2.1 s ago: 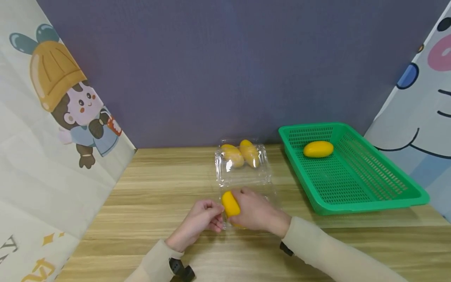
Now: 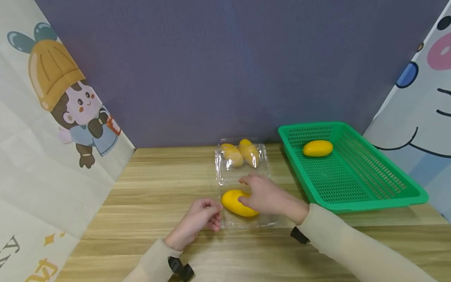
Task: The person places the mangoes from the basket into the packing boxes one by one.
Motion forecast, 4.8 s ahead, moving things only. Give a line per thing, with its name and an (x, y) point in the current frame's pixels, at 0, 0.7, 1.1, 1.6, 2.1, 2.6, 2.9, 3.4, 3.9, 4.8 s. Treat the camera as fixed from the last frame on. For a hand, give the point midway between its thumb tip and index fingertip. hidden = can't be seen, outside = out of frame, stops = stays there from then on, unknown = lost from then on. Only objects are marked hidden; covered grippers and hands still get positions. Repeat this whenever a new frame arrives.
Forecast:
yellow mango: (318, 148) (318, 148) (318, 148) (318, 148) (318, 148) (318, 148) (318, 148) (318, 148) (316, 150) (322, 158)
right hand: (241, 192) (249, 162) (254, 143) (267, 132) (281, 125) (292, 120) (302, 122) (308, 134) (315, 150) (318, 155)

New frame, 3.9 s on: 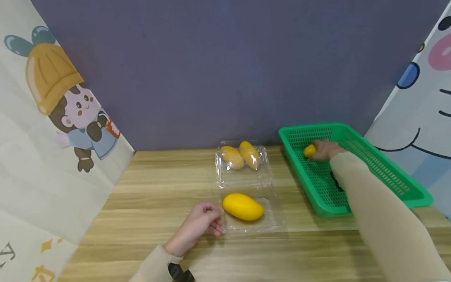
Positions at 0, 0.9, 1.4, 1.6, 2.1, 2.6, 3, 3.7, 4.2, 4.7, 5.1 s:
yellow mango: (317, 153) (323, 161) (321, 156) (320, 155) (314, 150) (309, 149) (302, 150) (285, 158) (275, 169) (262, 181) (256, 187)
right hand: (316, 151) (319, 156) (315, 150) (314, 148) (308, 145) (302, 148) (294, 149) (278, 158) (268, 167) (256, 180) (250, 185)

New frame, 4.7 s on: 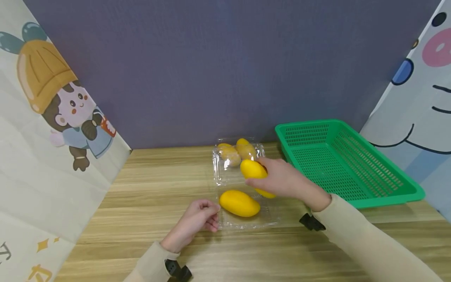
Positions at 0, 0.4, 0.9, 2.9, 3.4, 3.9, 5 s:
yellow mango: (258, 179) (252, 184) (249, 188) (255, 206) stops
right hand: (252, 177) (246, 183) (244, 184) (254, 208) (251, 184) (257, 168) (273, 165)

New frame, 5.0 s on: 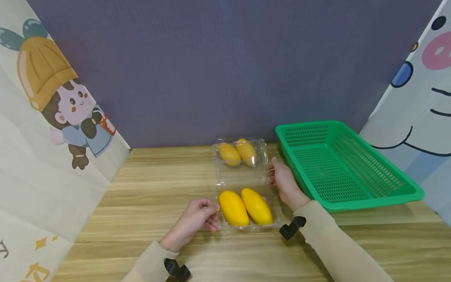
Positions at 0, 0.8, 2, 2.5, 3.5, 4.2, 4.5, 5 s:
left hand: (222, 212) (211, 183) (214, 174) (217, 185) (215, 204) (215, 222) (217, 228) (218, 229)
right hand: (273, 164) (272, 166) (275, 169) (276, 181) (277, 204) (282, 226) stops

